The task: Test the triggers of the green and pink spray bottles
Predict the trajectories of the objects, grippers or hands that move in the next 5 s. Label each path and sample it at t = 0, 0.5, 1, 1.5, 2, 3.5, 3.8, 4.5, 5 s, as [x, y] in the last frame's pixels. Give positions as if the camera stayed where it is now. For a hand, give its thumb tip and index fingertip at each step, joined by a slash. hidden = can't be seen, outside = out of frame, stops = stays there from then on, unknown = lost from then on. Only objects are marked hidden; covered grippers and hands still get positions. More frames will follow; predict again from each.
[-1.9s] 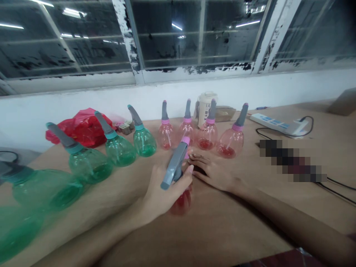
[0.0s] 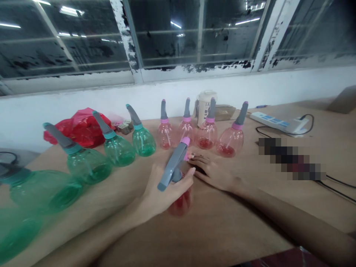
pink spray bottle: [178, 190] [178, 190] [179, 190] [179, 191] [178, 190] hidden hidden [259, 156] [259, 156]
green spray bottle: [15, 234] [15, 234] [15, 234] [15, 234] [15, 234] [15, 234] [15, 234] outside [94, 250]

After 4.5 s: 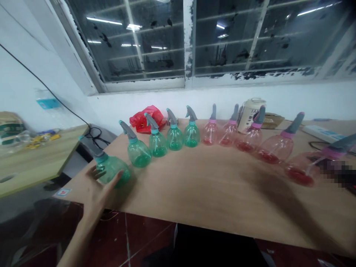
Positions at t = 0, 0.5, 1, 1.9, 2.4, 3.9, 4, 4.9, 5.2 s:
green spray bottle: [112, 169] [173, 185] [219, 173] [222, 164] [221, 164] [219, 165] stops
left hand: [123, 170]/[100, 165] [177, 197]/[168, 173] unknown

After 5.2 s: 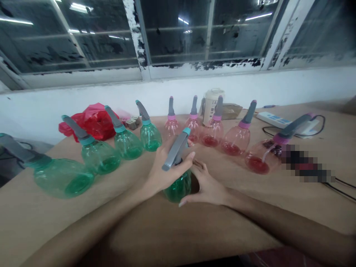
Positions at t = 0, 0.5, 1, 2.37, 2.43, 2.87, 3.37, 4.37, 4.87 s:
right hand: [180, 209]/[176, 162] [181, 207]/[177, 163] [182, 207]/[177, 162] [186, 210]/[178, 162] stops

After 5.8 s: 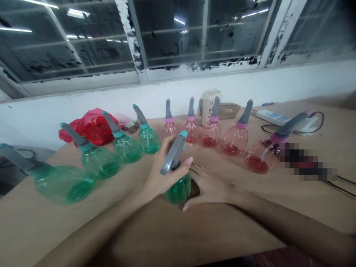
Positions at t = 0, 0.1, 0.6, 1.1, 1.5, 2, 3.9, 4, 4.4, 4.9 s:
green spray bottle: [177, 181] [177, 183] [113, 216] [56, 224] [9, 231] [17, 232] [7, 229] stops
green spray bottle: [63, 184] [63, 184] [63, 184] [63, 184] [63, 184] [63, 184] [190, 190] [199, 185] [203, 187] [195, 182]
left hand: [190, 158]/[185, 141] [188, 160]/[183, 140] [118, 189]/[112, 170] unknown
right hand: [188, 212]/[177, 165] [187, 212]/[177, 165] [189, 212]/[179, 171] [186, 204]/[180, 173] [184, 203]/[178, 175] [106, 205]/[111, 170] [177, 190]/[186, 177] [187, 185]/[192, 168] [186, 174]/[185, 162] [176, 170]/[172, 158]

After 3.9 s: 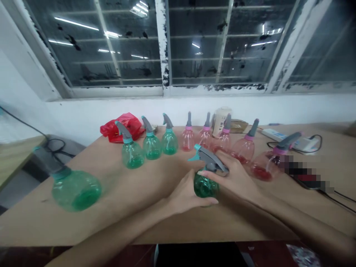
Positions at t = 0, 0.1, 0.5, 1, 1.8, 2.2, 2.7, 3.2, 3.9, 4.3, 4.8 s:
green spray bottle: [206, 180] [213, 179] [217, 180] [210, 176] stops
right hand: [202, 173]/[207, 166] [209, 170]/[211, 161] [208, 162]/[207, 155] [202, 159]/[198, 151] [203, 155]/[203, 157] [204, 157]/[198, 151] [205, 158]/[199, 150] [205, 158]/[201, 153] stops

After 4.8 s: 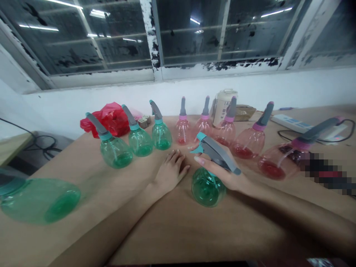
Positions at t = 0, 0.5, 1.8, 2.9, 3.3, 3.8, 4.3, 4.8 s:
green spray bottle: [209, 182] [210, 183] [209, 183] [209, 183] [211, 183] [194, 183] [102, 199] [79, 186]
left hand: [188, 167]/[185, 158] [188, 167]/[185, 156] [188, 167]/[186, 156] [188, 167]/[187, 157] [188, 166]/[186, 156] [180, 179]/[179, 166] [92, 248]/[99, 220] [91, 254]/[98, 228]
right hand: [197, 160]/[196, 153] [198, 157]/[201, 160] [197, 157]/[201, 158] [197, 160]/[196, 153] [198, 157]/[209, 164] [183, 155]/[184, 149] [75, 174]/[84, 164] [46, 159]/[60, 161]

